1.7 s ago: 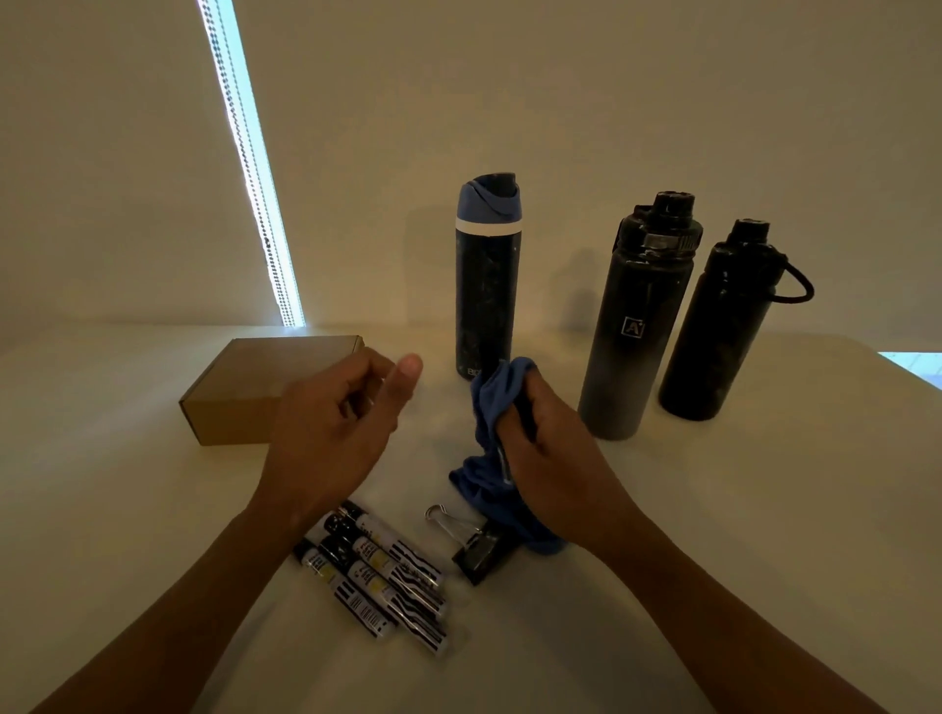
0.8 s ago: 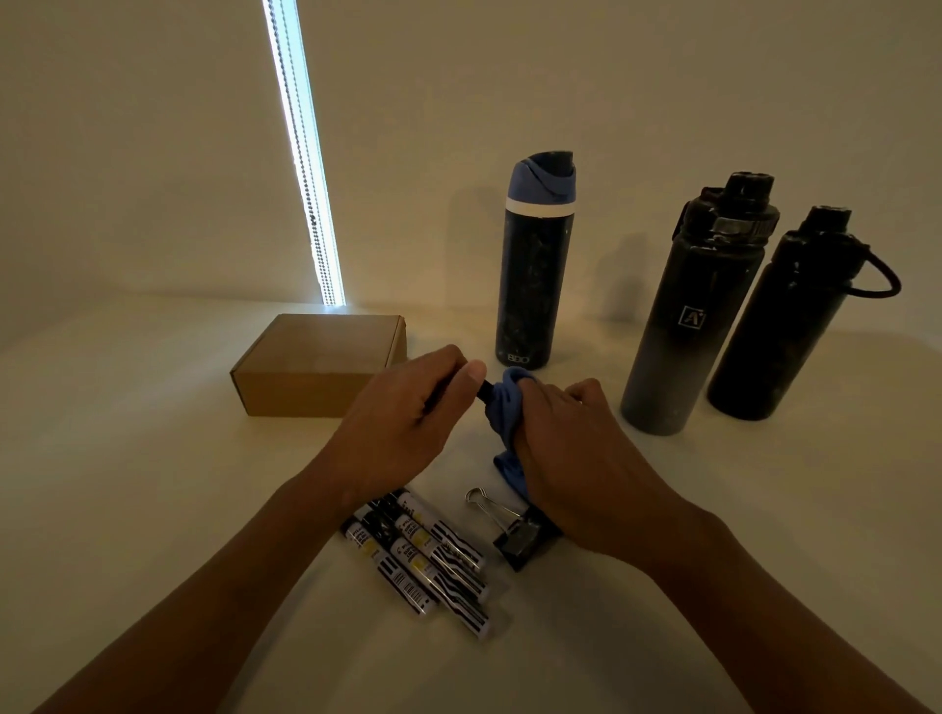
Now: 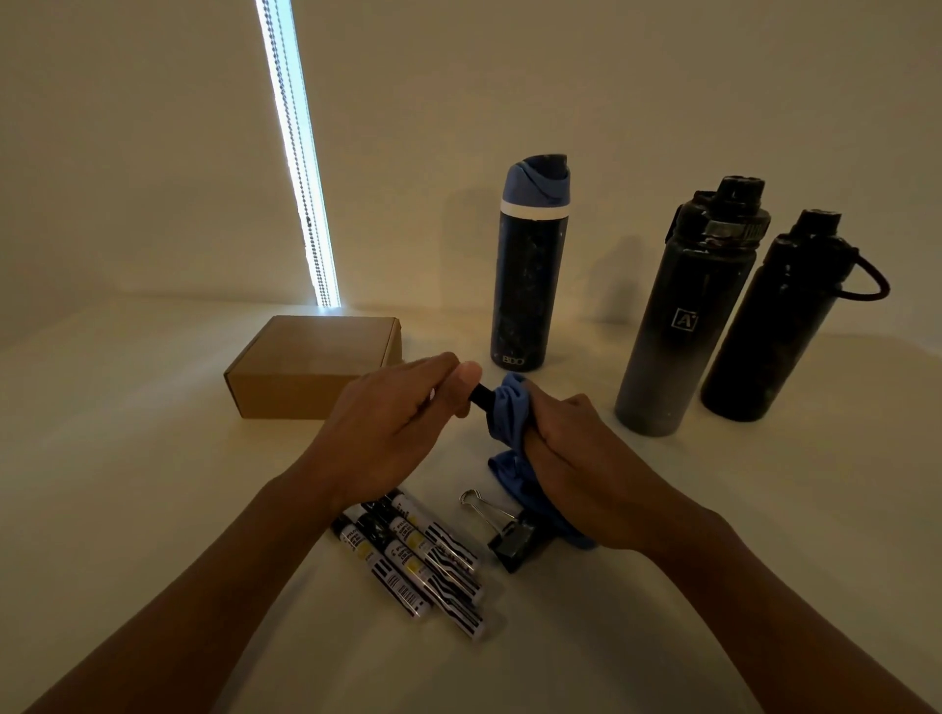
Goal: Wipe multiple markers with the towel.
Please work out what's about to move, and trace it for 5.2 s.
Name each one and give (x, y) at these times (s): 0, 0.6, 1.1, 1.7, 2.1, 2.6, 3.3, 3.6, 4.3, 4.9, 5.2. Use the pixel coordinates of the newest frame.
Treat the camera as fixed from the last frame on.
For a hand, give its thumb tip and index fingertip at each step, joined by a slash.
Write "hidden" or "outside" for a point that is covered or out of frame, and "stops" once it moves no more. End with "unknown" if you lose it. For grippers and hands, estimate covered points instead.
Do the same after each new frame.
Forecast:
blue towel: (514, 453) hidden hidden (523, 461) (545, 469) (562, 467) (561, 461) (556, 464) (544, 467) stops
white marker with black cap: (511, 414) (505, 416) (486, 396) (470, 386) (470, 377) (486, 383) (400, 432) (372, 428) stops
white marker with black cap: (433, 531) (433, 531) (433, 531) (433, 531) (433, 531) (433, 531) (433, 531) (433, 531) (422, 529) (422, 497) (422, 488)
left hand: (466, 368)/(462, 408) (465, 369)/(463, 384) (436, 347)/(442, 361) (418, 342)/(430, 347) (409, 350)/(423, 341) (431, 358)/(441, 343) (359, 410)/(358, 398) (342, 447)/(333, 428) (406, 474)/(402, 455) (432, 487)/(445, 459) (433, 489)/(441, 469)

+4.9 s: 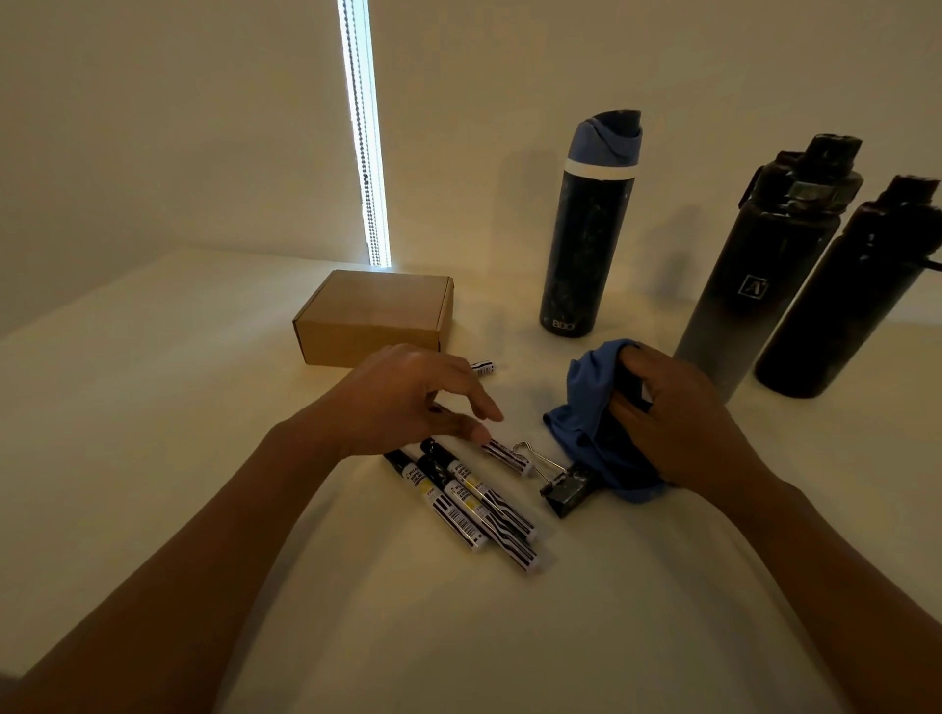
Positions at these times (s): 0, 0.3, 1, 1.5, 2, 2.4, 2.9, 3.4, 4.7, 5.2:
blue towel: (598, 424) (601, 423) (585, 419) (614, 361) (573, 378) (579, 388) (587, 392) (583, 401) (597, 393) (598, 396)
white marker with black cap: (481, 442) (480, 435) (527, 356) (582, 185) (560, 247) (565, 277) (560, 300) (548, 298) (562, 370) (562, 373)
left hand: (491, 434)/(502, 410) (490, 437)/(497, 420) (526, 361)/(524, 299) (558, 394)/(536, 344) (531, 369)/(518, 360) (511, 367)/(543, 320) (551, 321)/(559, 320) (545, 315)/(543, 317) (552, 392)/(550, 371) (553, 397)/(551, 376)
right hand: (603, 381)/(602, 376) (615, 382)/(602, 373) (590, 382)/(592, 379) (639, 266)/(634, 268) (622, 300)/(615, 304) (625, 340)/(614, 342) (637, 347)/(629, 357) (614, 370)/(608, 371) (641, 346)/(636, 342) (634, 352)/(639, 360)

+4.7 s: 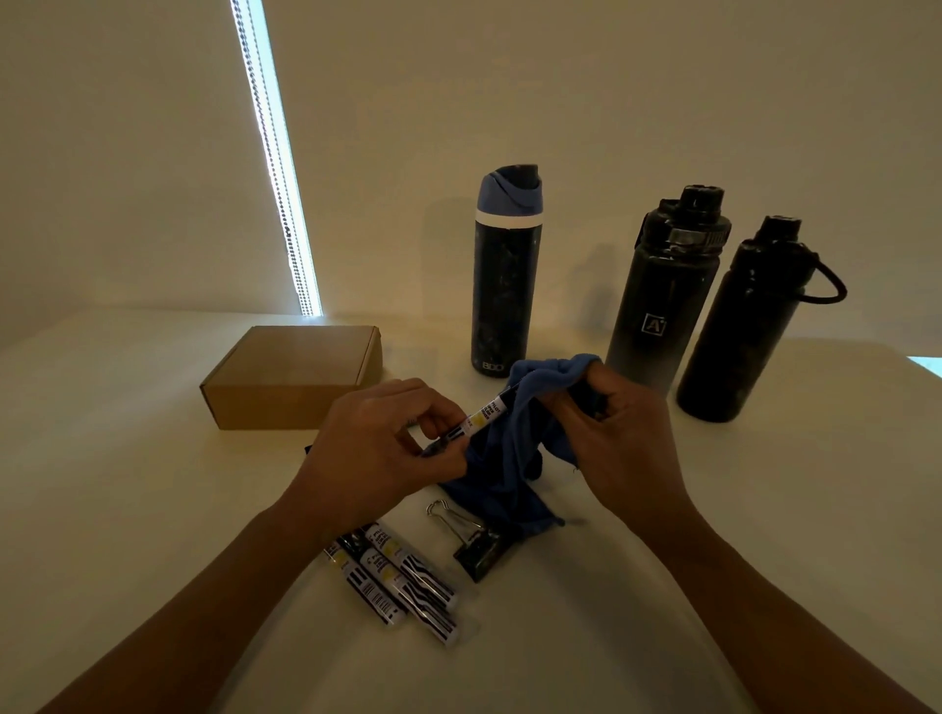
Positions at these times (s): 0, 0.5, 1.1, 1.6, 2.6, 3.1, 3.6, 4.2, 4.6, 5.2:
right hand: (550, 392)/(548, 387) (546, 397)/(550, 406) (555, 396)/(551, 402) (555, 386)/(546, 398) (552, 390)/(547, 394) (545, 395)/(544, 399) (545, 386)/(542, 390) (549, 386)/(545, 384) (527, 397)/(538, 374) (552, 381)/(553, 388)

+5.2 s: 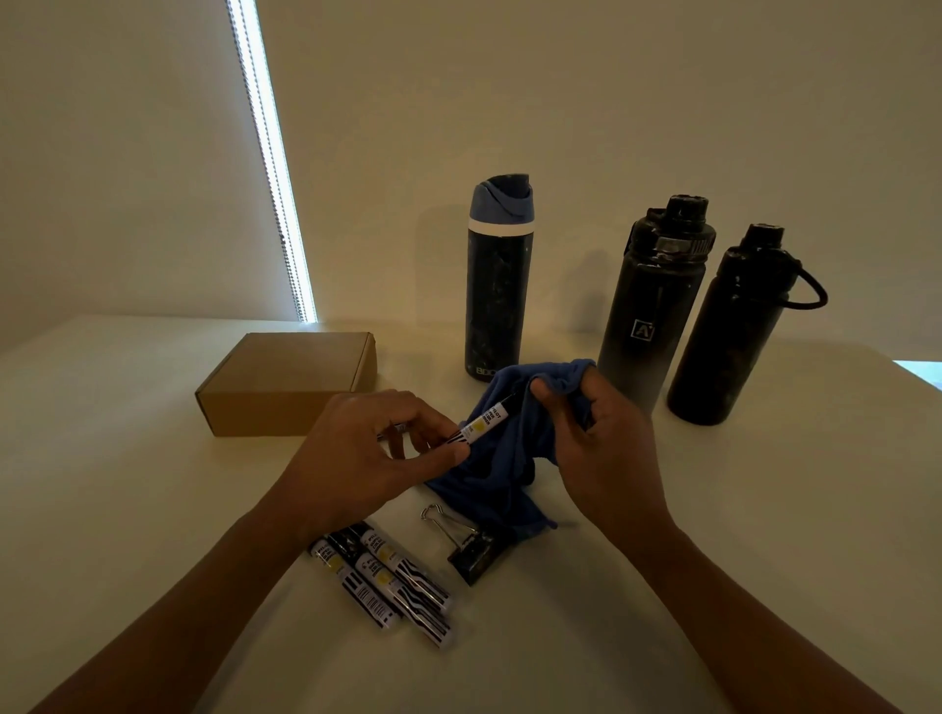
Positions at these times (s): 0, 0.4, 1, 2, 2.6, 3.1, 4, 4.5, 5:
blue towel: (505, 449) (504, 446) (505, 447) (502, 449) (502, 439) (502, 431) (511, 440) (487, 453) (462, 469)
white marker with black cap: (475, 427) (472, 427) (478, 426) (471, 428) (478, 406) (478, 393) (497, 413) (517, 385) (485, 429)
left hand: (462, 451)/(459, 434) (459, 449)/(456, 430) (463, 453)/(464, 426) (460, 455)/(455, 424) (465, 450)/(454, 402) (451, 437)/(449, 427) (472, 454)/(465, 439) (443, 399)/(440, 422) (435, 384)/(427, 407)
right hand: (543, 386)/(544, 393) (518, 400)/(546, 376) (530, 395)/(535, 381) (522, 392)/(524, 380) (542, 363)/(538, 355) (554, 344)/(547, 337) (553, 361)/(553, 356) (511, 381)/(504, 361) (464, 437)/(471, 415)

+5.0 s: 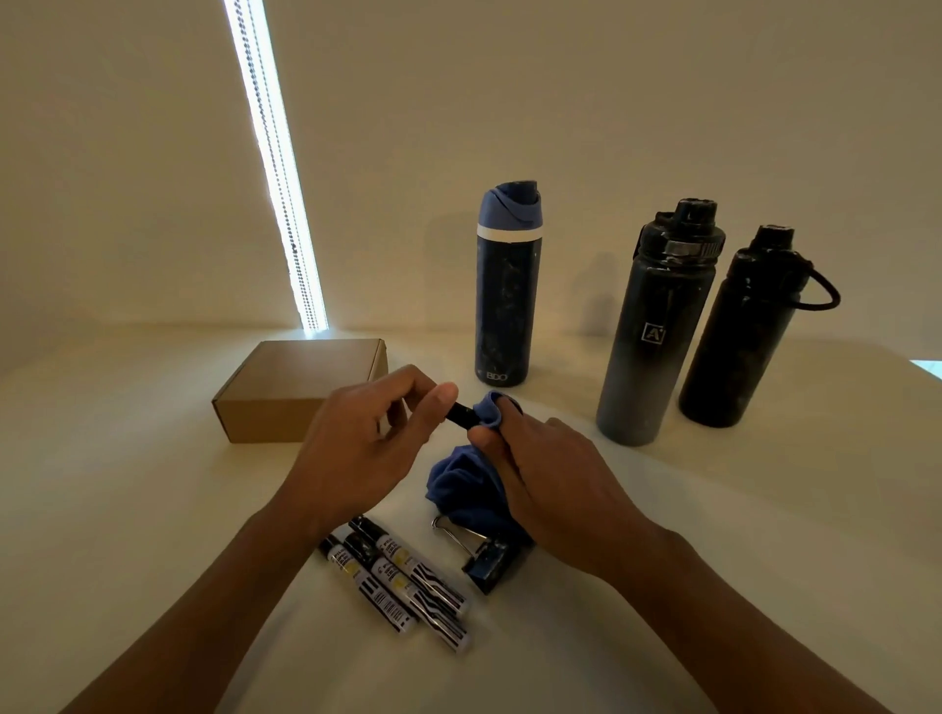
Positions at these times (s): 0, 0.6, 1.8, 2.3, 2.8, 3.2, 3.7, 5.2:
blue towel: (475, 474) (472, 475) (478, 484) (480, 489) (491, 490) (509, 486) (505, 486) (511, 478)
white marker with black cap: (497, 434) (498, 439) (492, 432) (476, 436) (466, 420) (445, 414) (378, 453) (359, 459)
white marker with black cap: (365, 583) (365, 583) (365, 583) (365, 583) (365, 583) (365, 583) (365, 583) (381, 487)
left hand: (448, 390)/(440, 413) (455, 392)/(446, 407) (412, 367)/(419, 393) (427, 403)/(434, 397) (413, 389)/(420, 386) (380, 410)/(385, 398) (343, 482)/(327, 464) (332, 459)/(340, 443)
right hand: (477, 442)/(483, 420) (478, 473)/(481, 421) (491, 438)/(503, 468) (487, 444)/(497, 471) (504, 446)/(520, 467) (520, 427)/(532, 438) (510, 440)/(516, 441) (511, 432)/(515, 426)

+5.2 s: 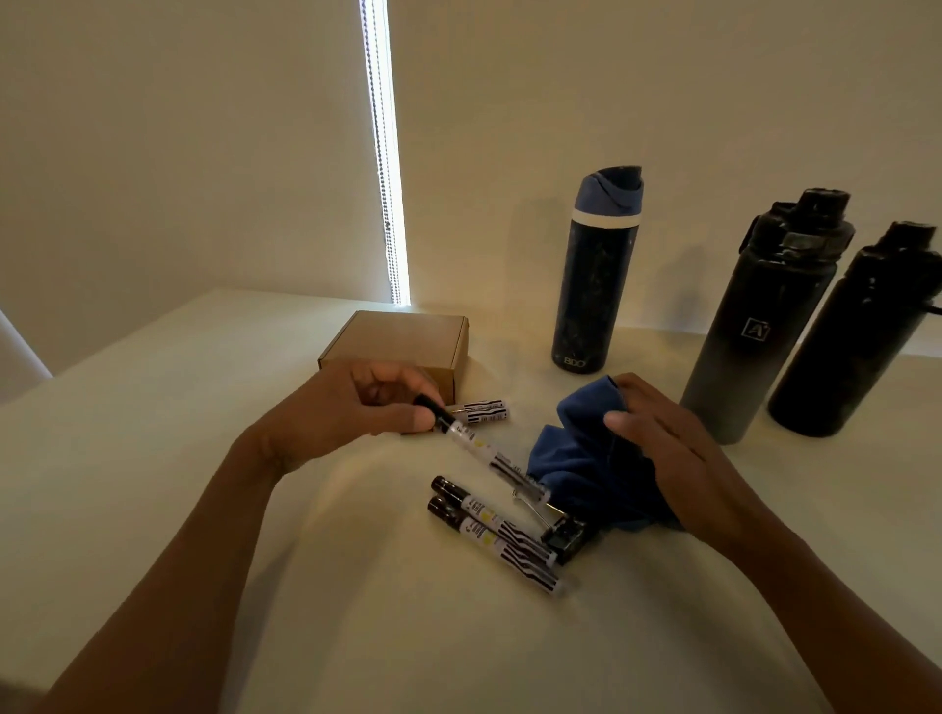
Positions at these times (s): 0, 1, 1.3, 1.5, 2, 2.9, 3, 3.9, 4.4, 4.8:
blue towel: (593, 458) (587, 457) (579, 461) (574, 465) (614, 448) (618, 457) stops
white marker with black cap: (480, 448) (562, 347) (555, 350) (561, 359) (577, 396) (579, 399) (578, 400) (571, 406) (583, 402) (578, 400)
left hand: (434, 418)/(438, 406) (546, 368)/(548, 362) (552, 373)/(550, 362) (551, 370)/(549, 366) (568, 400)/(571, 392) (570, 404)/(574, 393) (569, 406)/(569, 393) (571, 409)/(571, 394) (573, 409)/(577, 396) (575, 409)/(574, 387)
right hand: (599, 414)/(599, 409) (602, 400)/(595, 415) (588, 412)/(589, 428) (579, 422)/(581, 437) (649, 375)/(645, 372) (649, 372)/(646, 385) (634, 379)/(636, 383) (623, 392)/(637, 379) (639, 374)/(638, 385) (639, 373)/(634, 385)

